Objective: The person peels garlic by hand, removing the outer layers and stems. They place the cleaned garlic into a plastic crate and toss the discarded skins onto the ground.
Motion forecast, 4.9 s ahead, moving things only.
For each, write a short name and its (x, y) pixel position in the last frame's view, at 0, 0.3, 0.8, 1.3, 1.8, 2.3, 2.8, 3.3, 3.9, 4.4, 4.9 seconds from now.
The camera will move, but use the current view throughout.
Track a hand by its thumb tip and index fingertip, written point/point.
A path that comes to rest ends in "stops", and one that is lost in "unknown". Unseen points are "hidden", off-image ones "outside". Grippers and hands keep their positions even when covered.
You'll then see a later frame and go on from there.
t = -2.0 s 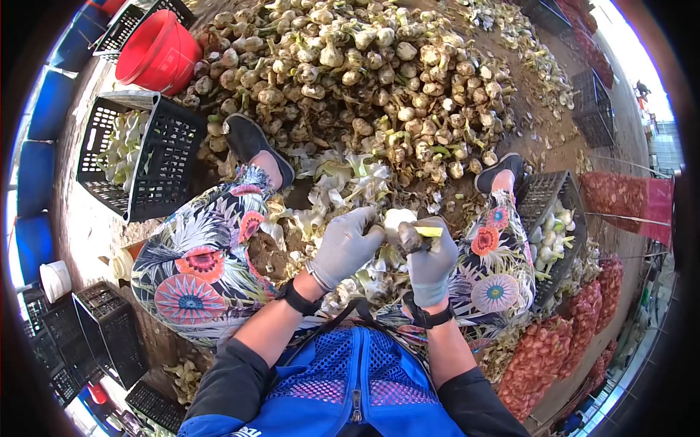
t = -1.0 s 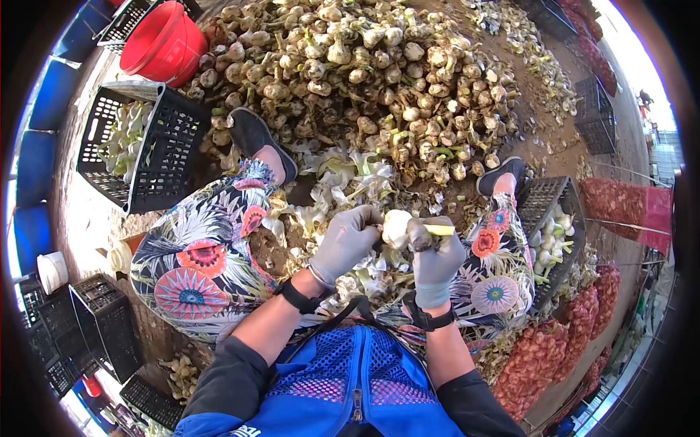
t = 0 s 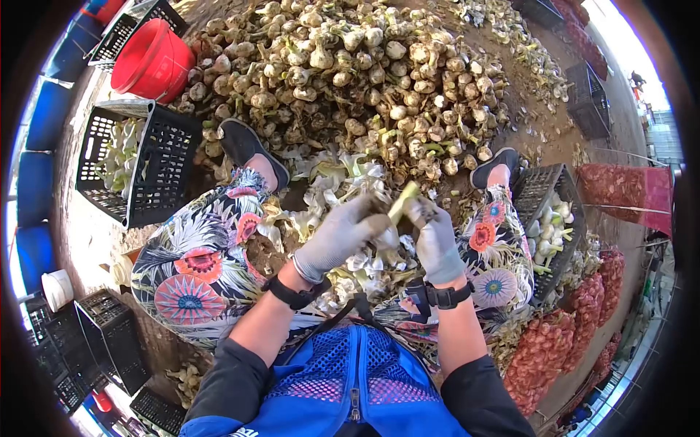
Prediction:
large garlic bulb with green stem: (389, 227) (370, 211) (359, 206) (355, 199) (352, 199) (353, 199) (353, 200) (363, 209) (381, 215) (379, 215) (513, 243)
left hand: (388, 220)/(386, 211) (375, 209)/(369, 196) (357, 198)/(354, 192) (337, 191)/(343, 182) (330, 189)/(344, 186) (337, 193)/(341, 195) (329, 196)/(349, 188) (345, 199)/(349, 204) (370, 205)/(365, 208) (356, 206)/(376, 203) (418, 240)/(427, 227)
right hand: (412, 205)/(399, 207) (386, 228)/(378, 225) (382, 235)/(377, 224) (392, 218)/(392, 213) (374, 217)/(377, 216) (374, 220)/(372, 210) (385, 214)/(382, 210) (376, 225)/(378, 218) (402, 230)/(406, 226) (427, 228)/(427, 216) (513, 259)/(511, 229)

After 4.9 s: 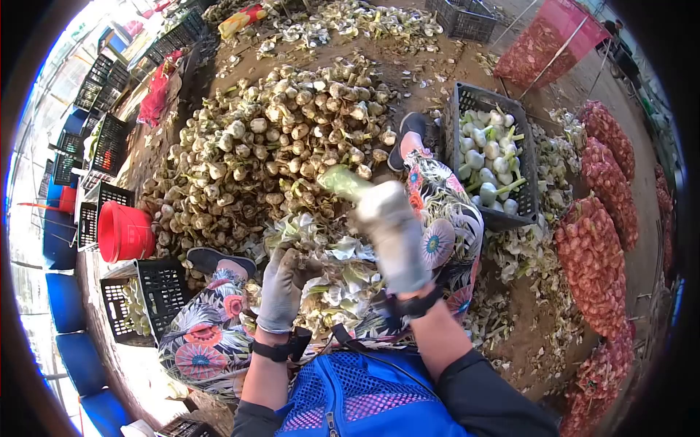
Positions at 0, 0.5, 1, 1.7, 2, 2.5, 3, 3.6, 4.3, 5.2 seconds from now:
large garlic bulb with thick stem: hidden hidden hidden (277, 248) (275, 250) (280, 248) (293, 278) (279, 252) (287, 278) (300, 240)
left hand: (293, 253)/(300, 240) (290, 257)/(295, 259) (284, 250)/(291, 249) (285, 257)/(267, 241) (281, 257)/(264, 238) (270, 255)/(270, 239) (262, 262)/(299, 266) (269, 257)/(269, 242) (272, 272)/(295, 264) (273, 258)/(266, 248)
right hand: (381, 212)/(373, 190) (318, 219)/(314, 213) (323, 189)/(317, 174) (304, 234)/(299, 222) (299, 238)/(295, 234) (287, 237)/(286, 232) (291, 248)/(279, 240) (292, 244)/(293, 242) (297, 258)/(287, 239) (312, 239)/(309, 224)

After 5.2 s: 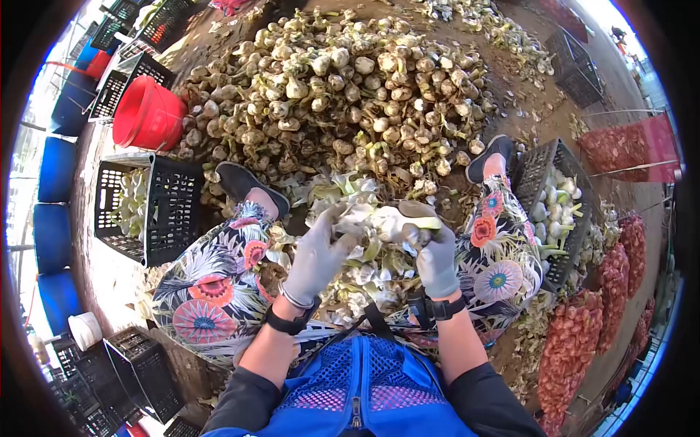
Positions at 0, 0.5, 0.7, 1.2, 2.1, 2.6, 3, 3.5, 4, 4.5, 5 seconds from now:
large garlic bulb with thick stem: (390, 224) (366, 226) (370, 230) (385, 245) (378, 235) (395, 225) (381, 220) (363, 234) (343, 226) (326, 221) (319, 226)
left hand: (353, 232)/(343, 213) (355, 235)/(354, 214) (350, 244)/(352, 217) (359, 245)/(361, 239) (355, 245)/(364, 226) (372, 265)/(370, 257) (367, 240)/(359, 240) (361, 223)/(365, 216) (348, 219)/(347, 209) (305, 209)/(325, 203) (317, 217)/(327, 212)
right hand: (407, 230)/(407, 211) (375, 243)/(370, 220) (377, 245)/(375, 222) (396, 231)/(389, 228) (391, 224)/(396, 220) (416, 204)/(402, 214) (400, 217)/(400, 215) (383, 214)/(376, 216) (373, 237)/(365, 236) (373, 240)/(374, 239) (354, 257)/(350, 249)

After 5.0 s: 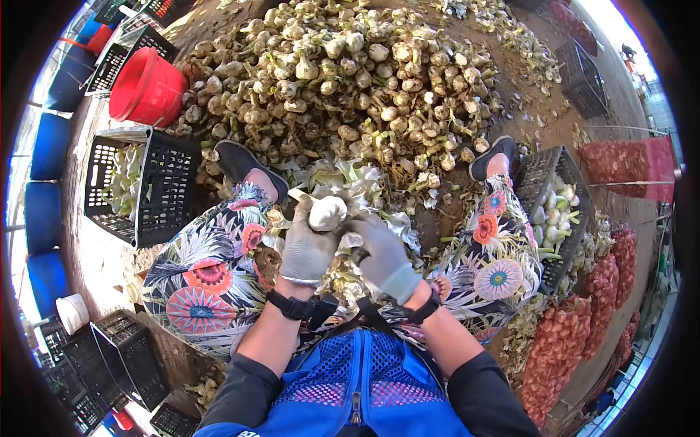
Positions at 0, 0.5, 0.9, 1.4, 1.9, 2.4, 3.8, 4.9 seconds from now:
large garlic bulb with thick stem: (326, 213) (405, 204) hidden hidden hidden hidden hidden hidden
small garlic bulb with short stem: hidden hidden hidden (406, 178) (370, 213) (369, 219) (384, 217) (404, 224)
left hand: (325, 203)/(335, 199) (363, 214)/(386, 210) (362, 215)/(372, 223) (366, 210)/(363, 199) (374, 228)/(366, 203) (365, 221)/(369, 206) (369, 228)/(370, 219) (391, 248)/(377, 249)
right hand: (359, 247)/(356, 238) (406, 218)/(421, 193) (500, 195)/(503, 186) (421, 174)/(412, 165) (386, 210)/(382, 205) (383, 223)/(378, 208) (396, 228)/(398, 212) (424, 209)/(417, 214)

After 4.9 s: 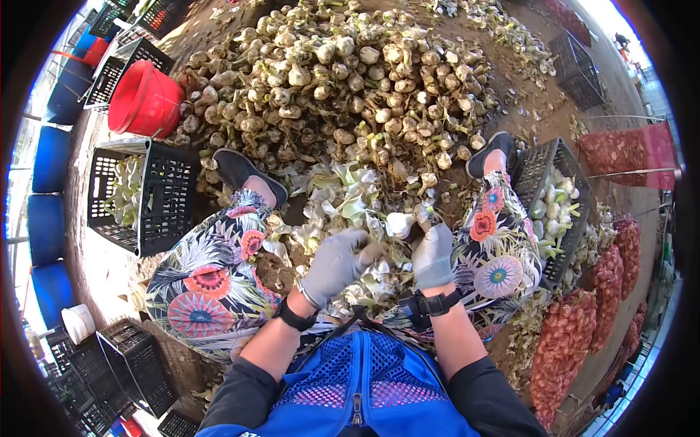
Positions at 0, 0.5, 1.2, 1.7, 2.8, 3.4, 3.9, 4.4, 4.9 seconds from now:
small garlic bulb with short stem: (399, 224) (381, 224) hidden hidden hidden hidden hidden hidden hidden
small garlic bulb with thin stem: hidden hidden (402, 197) (351, 215) (352, 224) (360, 210) (363, 211) (380, 213) (387, 216)
left hand: (386, 248)/(373, 250) (369, 239)/(356, 210) (352, 209)/(345, 190) (360, 218)/(352, 203) (340, 215)/(356, 219) (353, 219)/(357, 213) (356, 223)/(358, 209) (358, 224)/(355, 211) (363, 232)/(360, 227)
right hand: (418, 208)/(412, 213) (400, 207)/(395, 206) (403, 199)/(401, 187) (366, 208)/(363, 206) (368, 228)/(369, 206) (385, 225)/(376, 206) (386, 220)/(381, 207) (400, 208)/(397, 200) (407, 204)/(403, 204)

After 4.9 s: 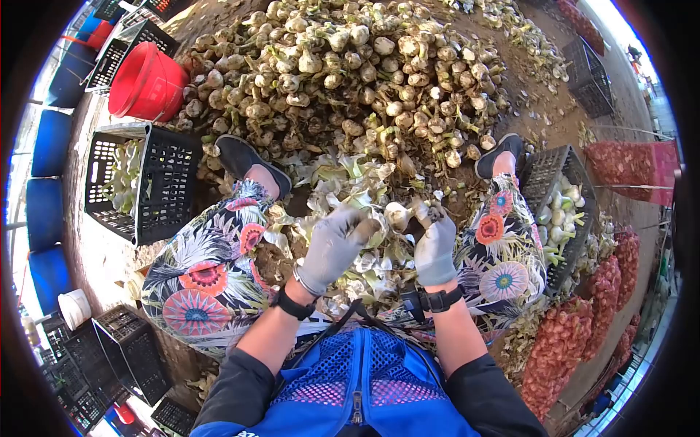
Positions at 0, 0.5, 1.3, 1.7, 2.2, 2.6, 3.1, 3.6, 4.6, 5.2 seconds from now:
small garlic bulb with thin stem: (397, 215) (399, 215) (348, 204) (266, 152) hidden hidden hidden hidden hidden hidden
small garlic bulb with green stem: hidden hidden hidden hidden (357, 199) (357, 202) (350, 222) (365, 227) (404, 219) (470, 194)
left hand: (371, 230)/(369, 225) (373, 235)/(366, 242) (350, 209)/(340, 187) (260, 155)/(276, 152) (371, 214)/(346, 185) (360, 208)/(352, 189) (332, 199)/(357, 217) (352, 208)/(359, 198) (385, 270)/(389, 264) (379, 243)/(371, 240)
right hand: (418, 203)/(414, 204) (418, 205)/(419, 201) (374, 202)/(371, 194) (382, 162)/(374, 152) (410, 169)/(392, 167) (380, 201)/(375, 198) (371, 220)/(369, 204) (386, 220)/(379, 204) (423, 208)/(411, 206) (491, 206)/(479, 196)

